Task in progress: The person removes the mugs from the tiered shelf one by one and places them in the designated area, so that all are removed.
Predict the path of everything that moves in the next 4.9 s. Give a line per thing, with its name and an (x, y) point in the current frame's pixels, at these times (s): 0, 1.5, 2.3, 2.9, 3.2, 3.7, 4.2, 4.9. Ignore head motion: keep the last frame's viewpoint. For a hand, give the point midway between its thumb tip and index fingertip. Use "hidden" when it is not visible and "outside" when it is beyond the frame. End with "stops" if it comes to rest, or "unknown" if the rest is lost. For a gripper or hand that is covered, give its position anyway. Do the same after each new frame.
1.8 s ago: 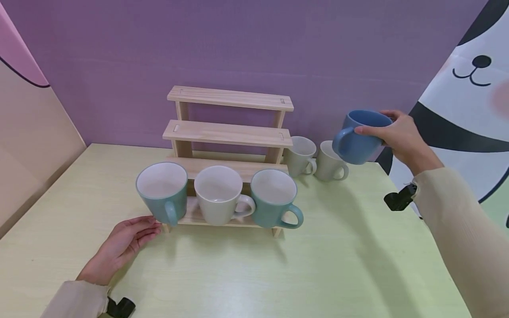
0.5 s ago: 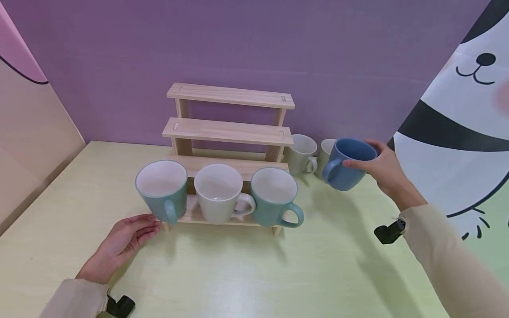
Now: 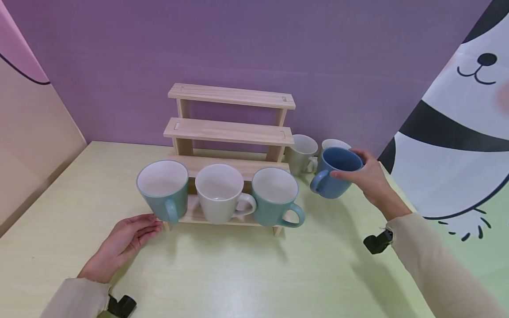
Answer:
blue mug: (337, 172) (314, 184) (314, 183) (313, 184) (309, 176) stops
right hand: (347, 161) (323, 176) (323, 176) (323, 176) (326, 173) (326, 175) (310, 179) (291, 185)

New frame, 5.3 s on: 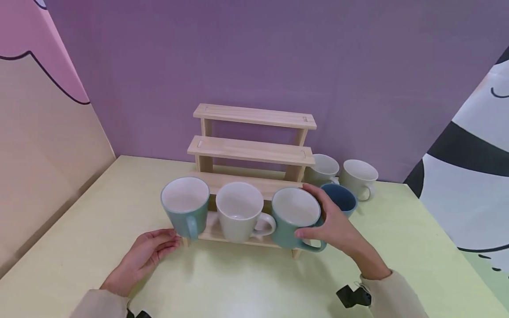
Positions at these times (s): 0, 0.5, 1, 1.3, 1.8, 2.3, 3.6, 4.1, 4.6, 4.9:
teal mug with white inside: (296, 217) (296, 217) (297, 218) (301, 219) (307, 219) (320, 221) (367, 234) (379, 234) (380, 228) (378, 222)
right hand: (306, 205) (304, 206) (305, 207) (310, 207) (317, 207) (331, 209) (378, 220) (388, 221) (390, 214) (387, 210)

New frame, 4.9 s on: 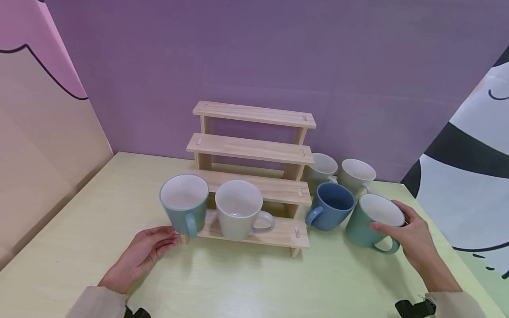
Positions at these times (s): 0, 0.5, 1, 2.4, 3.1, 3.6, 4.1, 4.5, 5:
teal mug with white inside: (375, 222) (373, 215) (369, 212) (365, 210) stops
right hand: (384, 209) (381, 204) (379, 202) (382, 201) (388, 194) (378, 193) (357, 197) (340, 198) (316, 200)

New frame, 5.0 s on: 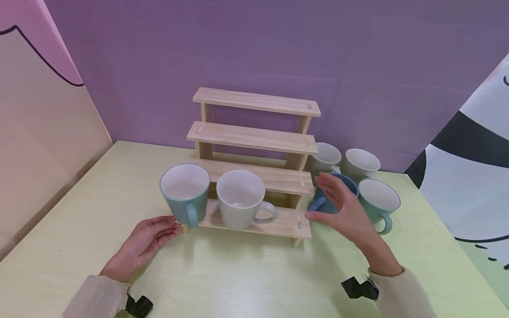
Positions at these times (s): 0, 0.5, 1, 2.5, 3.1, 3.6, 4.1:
large white mug: (241, 200) (241, 200) (241, 200) (241, 200) (240, 200) (241, 200) (253, 202)
right hand: (320, 192) (299, 191) (285, 191) (258, 188) (251, 190) (252, 191) (263, 192)

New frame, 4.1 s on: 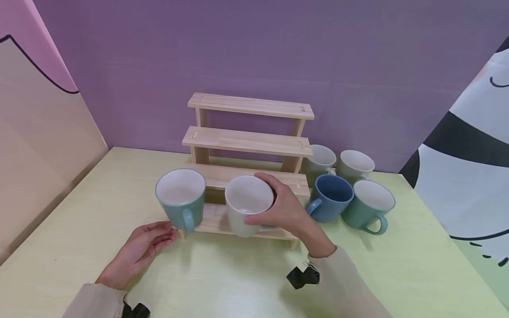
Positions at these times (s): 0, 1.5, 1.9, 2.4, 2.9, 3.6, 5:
large white mug: (249, 205) (299, 216) (315, 220) (332, 223) (346, 228) (369, 237) (384, 248)
right hand: (259, 194) (310, 204) (325, 207) (343, 211) (356, 216) (380, 227) (395, 236)

